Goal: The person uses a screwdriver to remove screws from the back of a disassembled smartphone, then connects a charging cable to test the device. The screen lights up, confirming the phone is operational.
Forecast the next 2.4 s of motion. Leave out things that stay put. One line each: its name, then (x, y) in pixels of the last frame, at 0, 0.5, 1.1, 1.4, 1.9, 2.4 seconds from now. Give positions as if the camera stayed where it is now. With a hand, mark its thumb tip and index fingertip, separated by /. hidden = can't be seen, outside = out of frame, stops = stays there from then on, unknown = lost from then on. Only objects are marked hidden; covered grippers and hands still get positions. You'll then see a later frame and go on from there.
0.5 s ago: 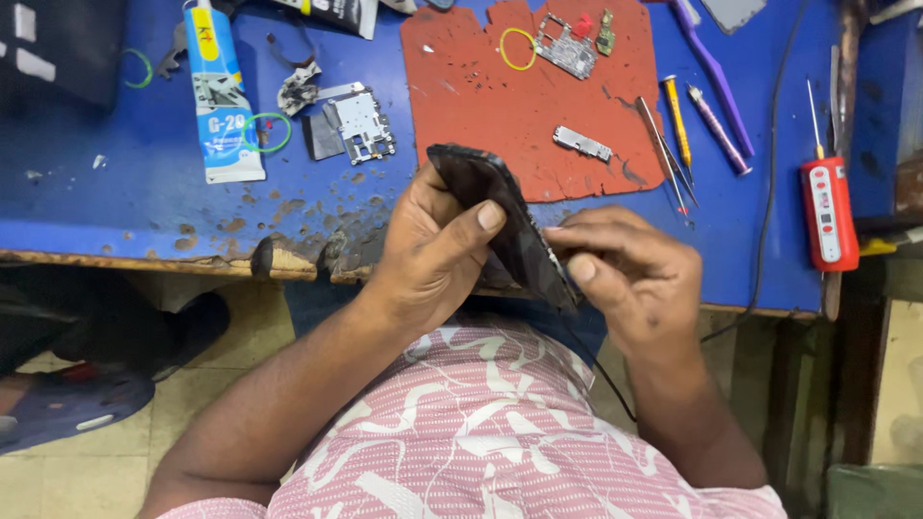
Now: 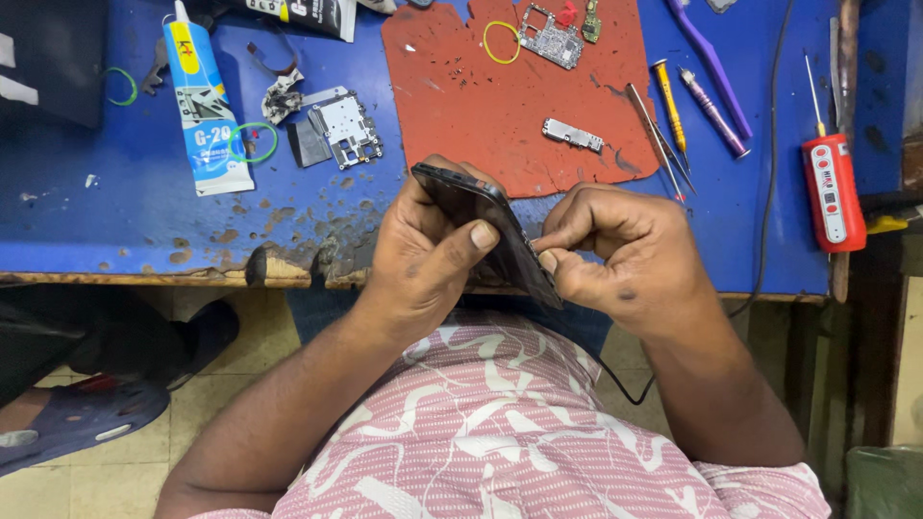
black smartphone: (493, 235) (491, 234) (496, 233) (492, 214) (508, 204) (526, 62)
black charging cable: (620, 386) (619, 387) (613, 392) (605, 389) (610, 379) (673, 329)
left hand: (484, 230)/(475, 195) (485, 230)/(477, 194) (495, 217)/(486, 184) (492, 198)/(477, 162) (477, 190)/(474, 173) (502, 47)/outside
right hand: (549, 262)/(553, 257) (549, 261)/(559, 259) (566, 244)/(562, 243) (543, 278)/(537, 238) (551, 262)/(547, 236) (587, 154)/(584, 125)

